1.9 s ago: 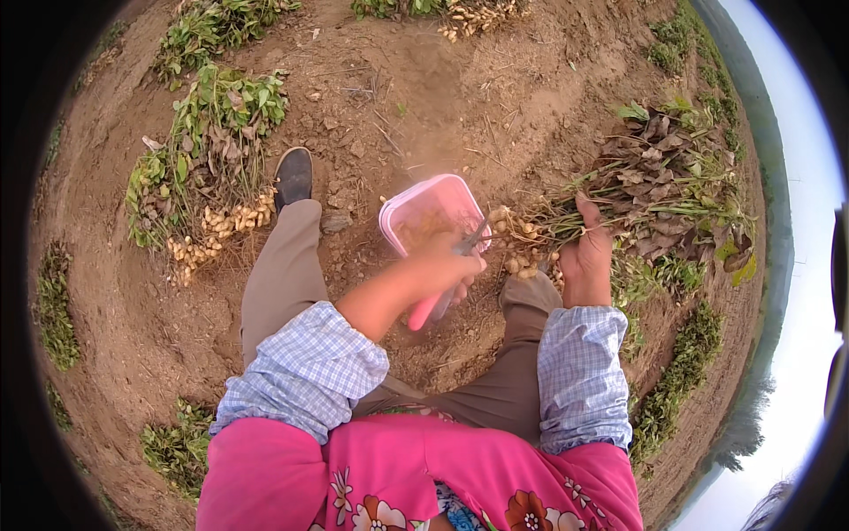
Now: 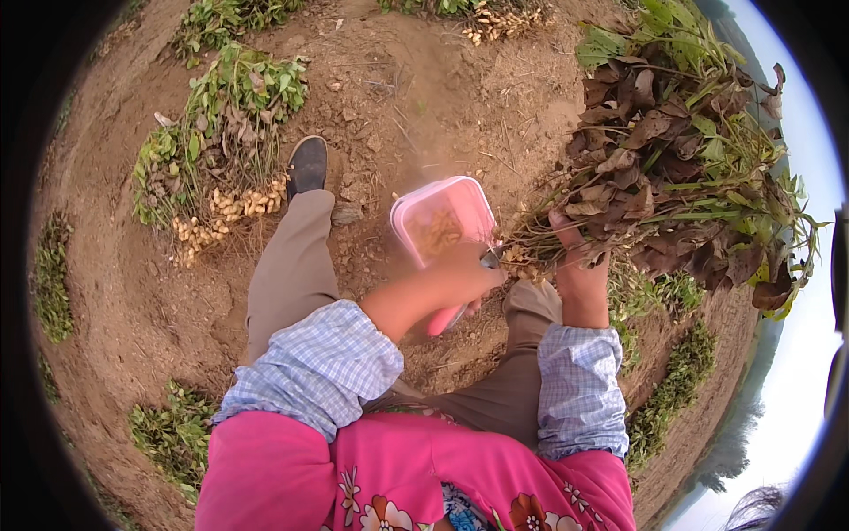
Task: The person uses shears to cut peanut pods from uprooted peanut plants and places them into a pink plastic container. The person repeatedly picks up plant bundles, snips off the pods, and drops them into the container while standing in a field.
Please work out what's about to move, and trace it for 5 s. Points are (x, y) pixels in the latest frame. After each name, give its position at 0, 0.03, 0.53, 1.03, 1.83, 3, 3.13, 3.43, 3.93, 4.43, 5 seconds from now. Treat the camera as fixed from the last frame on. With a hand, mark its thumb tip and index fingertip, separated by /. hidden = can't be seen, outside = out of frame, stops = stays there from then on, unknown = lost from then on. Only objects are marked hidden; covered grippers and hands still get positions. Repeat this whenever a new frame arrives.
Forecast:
pink-handled shears: (483, 263) (485, 261) (489, 258) (484, 246) (480, 251) (466, 244) (468, 238) (504, 242) (518, 247) (522, 255) (500, 228)
leafy peanut plant bundle: (657, 186) (660, 184) (653, 179) (662, 197) (657, 202) (673, 208) (675, 205) (658, 195) (644, 186) (637, 178) (653, 196)
left hand: (502, 278)/(488, 279) (505, 276)/(492, 281) (504, 276)/(497, 272) (501, 255)/(496, 260) (489, 264)/(488, 265) (469, 255)/(462, 250) (482, 253)/(471, 246) (534, 278)/(524, 229) (520, 262)/(525, 224) (526, 269)/(535, 235) (516, 254)/(526, 246)
right hand: (555, 218)/(572, 196) (557, 217)/(574, 194) (566, 218)/(580, 199) (571, 214)/(584, 200) (542, 234)/(570, 211) (578, 231)/(607, 209) (589, 227)/(612, 206) (578, 229)/(581, 211) (593, 221)/(579, 202) (578, 214)/(566, 211) (608, 205)/(598, 200)

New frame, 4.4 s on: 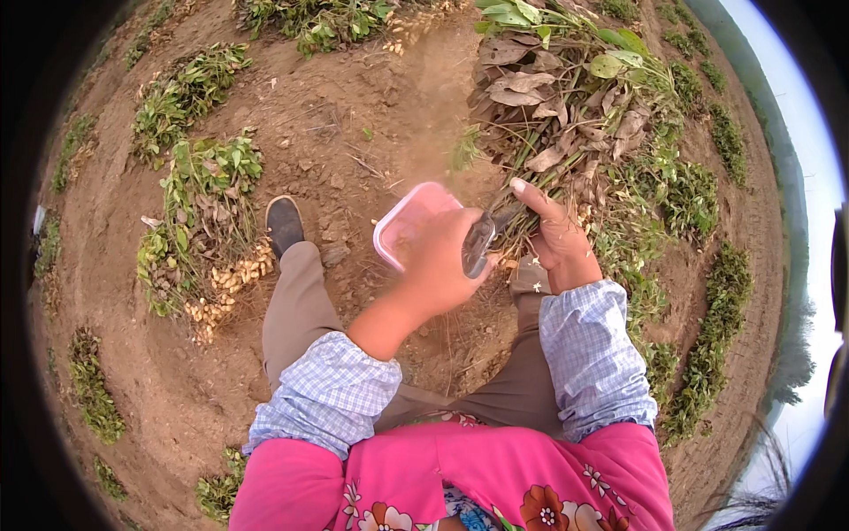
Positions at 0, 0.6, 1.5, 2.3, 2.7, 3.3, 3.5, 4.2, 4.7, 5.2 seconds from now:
pink-handled shears: (478, 242) (431, 225) (454, 264) (453, 257) (452, 257) (452, 253) (452, 253) (445, 238) (452, 250) (451, 246)
leafy peanut plant bundle: (568, 119) (597, 130) (597, 122) (586, 120) (575, 119) (583, 119) (576, 117) (582, 122) (591, 116) (581, 108)
left hand: (487, 253)/(482, 218) (452, 245)/(467, 233) (481, 277)/(479, 272) (472, 265)/(467, 267) (472, 266)/(468, 268) (474, 260)/(470, 263) (477, 262)/(472, 267) (468, 244)/(469, 248) (474, 263)/(471, 268) (471, 260)/(467, 264)
right hand: (519, 180)/(510, 182) (553, 159)/(544, 158) (541, 168)/(535, 161) (519, 170)/(527, 157) (506, 177)/(520, 160) (514, 174)/(519, 165) (511, 176)/(520, 164) (537, 167)/(536, 162) (548, 167)/(546, 164) (540, 175)/(538, 162)

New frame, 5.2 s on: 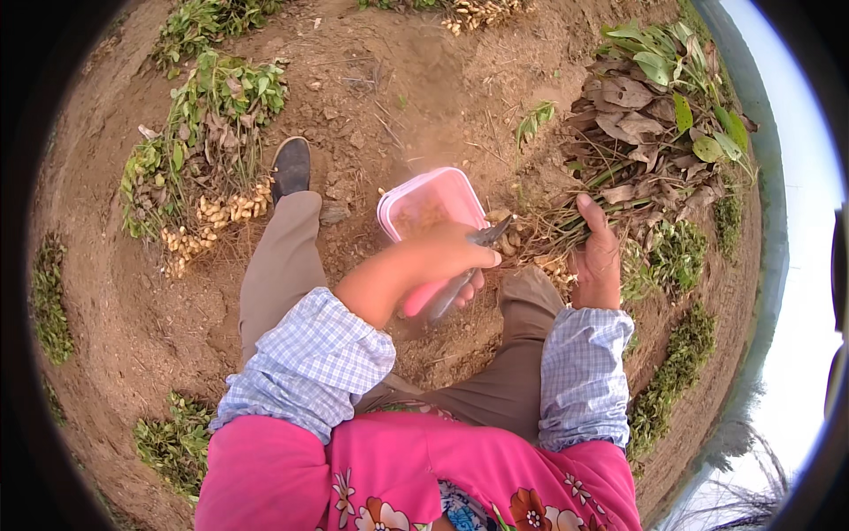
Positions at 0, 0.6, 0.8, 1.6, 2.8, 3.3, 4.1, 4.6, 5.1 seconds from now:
pink-handled shears: (479, 240) (481, 244) (479, 229) (361, 204) (608, 359) (633, 294) (642, 313) (634, 331) (612, 259)
leafy peanut plant bundle: (637, 153) (631, 152) (620, 142) (693, 238) (743, 306) (709, 263) (729, 279) (718, 267) (704, 261)
left hand: (498, 260)/(487, 262) (499, 264)/(490, 267) (500, 246)/(496, 251) (387, 206)/(385, 208) (633, 406)/(639, 325) (635, 316)/(649, 267) (636, 325)/(660, 291) (647, 352)/(659, 309) (629, 289)/(619, 257)
right hand: (582, 199)/(578, 185) (581, 199)/(576, 191) (573, 200)/(569, 187) (646, 243)/(637, 232) (658, 369)/(658, 319) (661, 307)/(657, 271) (658, 294)/(651, 275) (654, 279)/(644, 268) (638, 281)/(648, 249)

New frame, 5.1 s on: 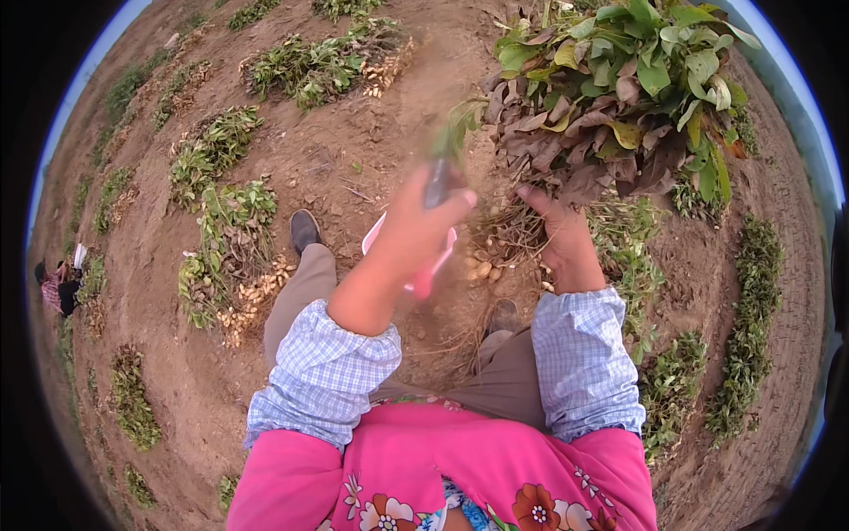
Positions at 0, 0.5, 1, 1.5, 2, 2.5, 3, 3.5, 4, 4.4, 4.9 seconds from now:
pink-handled shears: (436, 183) (510, 184) (507, 186) (408, 264) (414, 272) (414, 276) (420, 274) (421, 261) (411, 244) (416, 238) (377, 252)
leafy peanut plant bundle: (597, 130) (627, 153) (619, 138) (604, 131) (555, 114) (541, 110) (527, 112) (520, 111) (477, 116) (475, 110) (508, 96)
left hand: (468, 196)/(459, 179) (552, 203)/(537, 172) (538, 214)/(504, 181) (429, 277)/(436, 269) (436, 279)/(438, 278) (434, 286)/(435, 282) (440, 283)/(437, 280) (440, 264)/(437, 261) (430, 245)/(428, 251) (432, 245)/(428, 238) (397, 244)/(400, 248)
right hand: (522, 191)/(535, 161) (559, 180)/(542, 162) (528, 190)/(520, 171) (524, 168)/(524, 165) (491, 176)/(493, 155) (469, 195)/(483, 165) (466, 193)/(470, 183) (460, 198)/(466, 194) (438, 196)/(446, 191) (438, 195)/(448, 187) (462, 181)/(478, 157)

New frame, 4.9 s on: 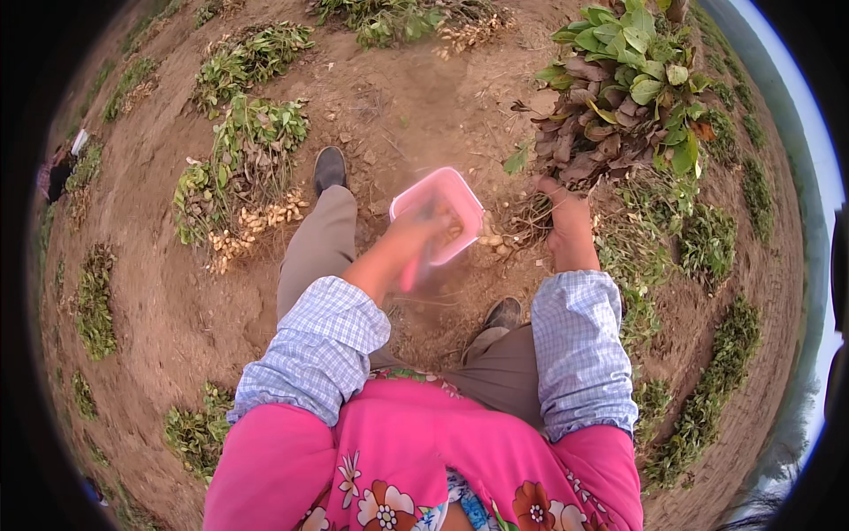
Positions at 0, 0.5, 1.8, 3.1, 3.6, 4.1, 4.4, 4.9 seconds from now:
pink-handled shears: (422, 219) (472, 271) (459, 230) (425, 237) (466, 278) (472, 255) (458, 246) (481, 230)
leafy peanut plant bundle: (608, 119) (634, 140) (592, 120) (612, 119) (633, 135) (637, 136) (638, 144) (642, 158)
left hand: (448, 219)/(446, 222) (493, 289)/(484, 282) (479, 236)/(472, 239) (450, 216)/(452, 224) (484, 294)/(470, 290) (487, 269)/(482, 274) (481, 261)/(474, 264) (494, 249)/(480, 215)
right hand: (537, 180)/(553, 161) (547, 180)/(559, 167) (513, 182)/(528, 169) (530, 175)/(539, 164) (546, 171)/(559, 168) (545, 170)/(564, 165) (549, 172)/(565, 178) (554, 173)/(549, 170)

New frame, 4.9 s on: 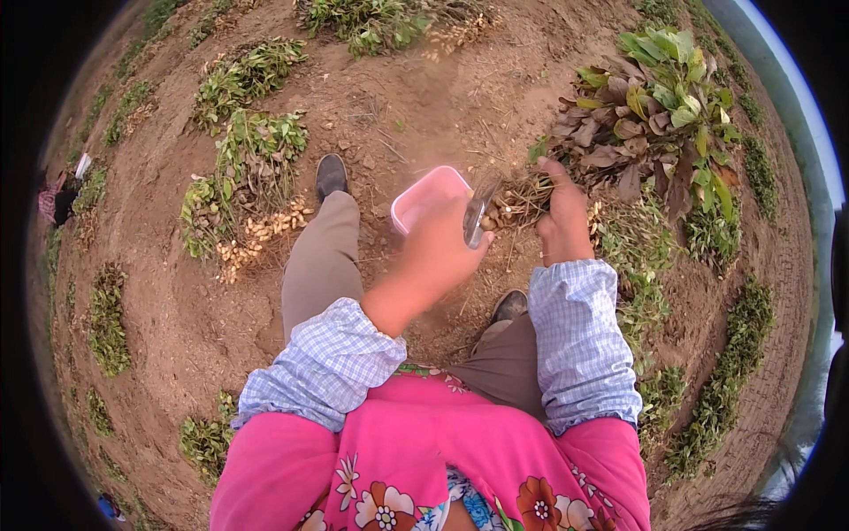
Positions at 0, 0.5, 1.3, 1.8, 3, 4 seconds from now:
pink-handled shears: (474, 219) (450, 213) (450, 222) (482, 259) (480, 237) (460, 228)
leafy peanut plant bundle: (630, 135) (627, 127) (647, 151) (655, 153) (650, 158) (629, 144)
left hand: (488, 237)/(472, 204) (476, 229)/(472, 212) (481, 237)/(474, 228) (491, 279)/(466, 267) (492, 254)/(469, 254) (476, 232)/(474, 249)
right hand: (544, 158)/(540, 157) (538, 161)/(530, 162) (562, 162)/(555, 163) (555, 163)/(565, 158) (549, 160)/(552, 160) (521, 168)/(544, 153)

